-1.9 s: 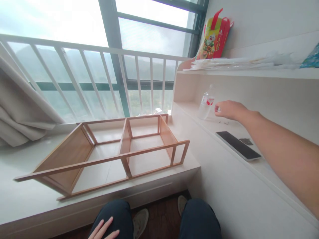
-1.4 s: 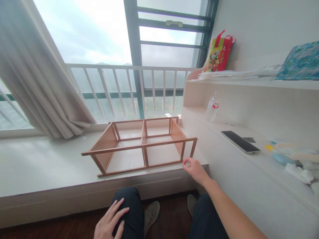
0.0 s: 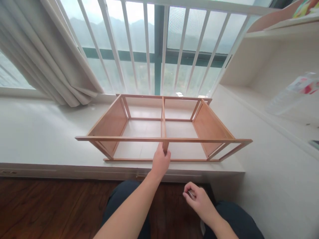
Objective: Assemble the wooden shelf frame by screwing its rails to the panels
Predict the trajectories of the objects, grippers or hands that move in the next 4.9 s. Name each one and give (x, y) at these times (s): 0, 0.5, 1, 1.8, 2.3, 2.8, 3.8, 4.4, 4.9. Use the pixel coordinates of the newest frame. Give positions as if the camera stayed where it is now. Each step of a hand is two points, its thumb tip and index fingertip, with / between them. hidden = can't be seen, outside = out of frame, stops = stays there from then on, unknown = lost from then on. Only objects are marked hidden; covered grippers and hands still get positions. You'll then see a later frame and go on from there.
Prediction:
small metal screw: (185, 192) (181, 172) (167, 148) (166, 144) (166, 144) (167, 143) (167, 144) (171, 149) (165, 165)
silver hex key: (191, 195) (187, 171) (174, 152) hidden hidden hidden (175, 149) (177, 153) (174, 153)
left hand: (167, 151)/(168, 145) (169, 151)/(168, 143) (169, 152)/(169, 143) (165, 147)/(164, 142) (166, 147)/(166, 140) (165, 148)/(166, 142) (165, 148)/(165, 144) (159, 151)/(159, 146) (168, 166)/(172, 175)
right hand: (184, 194)/(186, 196) (180, 168)/(181, 169) (168, 150)/(167, 148) (167, 148)/(166, 145) (166, 148)/(166, 146) (167, 146)/(168, 144) (165, 143)/(171, 147) (169, 148)/(173, 151) (169, 165)/(166, 167)

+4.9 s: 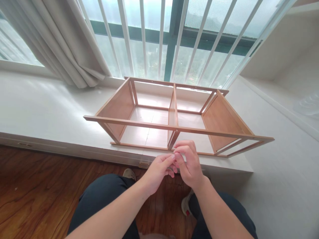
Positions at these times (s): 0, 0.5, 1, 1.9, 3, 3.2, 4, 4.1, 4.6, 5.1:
small metal screw: (174, 153) (180, 147) (180, 145) (177, 146) (179, 146) (179, 147) (183, 145) (183, 144) (180, 145) (180, 146)
silver hex key: (184, 143) (180, 143) (179, 137) stops
left hand: (177, 155)/(179, 165) (183, 137)/(184, 142) (181, 137)/(182, 142) (179, 137)/(180, 144) (181, 135)/(180, 143) (182, 135)/(180, 145) (182, 135)/(182, 143) (181, 135)/(182, 143) (180, 135)/(179, 143) (180, 135)/(179, 142)
right hand: (179, 155)/(175, 155) (184, 152)/(180, 152) (184, 149)/(182, 145) (182, 146)/(180, 145) (181, 148)/(181, 148) (180, 148)/(180, 150) (184, 146)/(188, 144) (184, 146)/(187, 144) (182, 146)/(181, 141) (184, 148)/(181, 146)

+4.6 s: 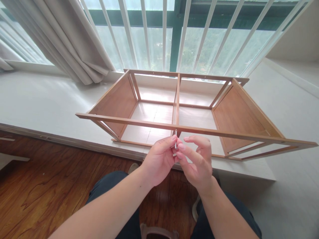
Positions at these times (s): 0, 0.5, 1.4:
right hand: (182, 150)/(177, 146) (184, 152)/(180, 151) (186, 153)/(190, 148)

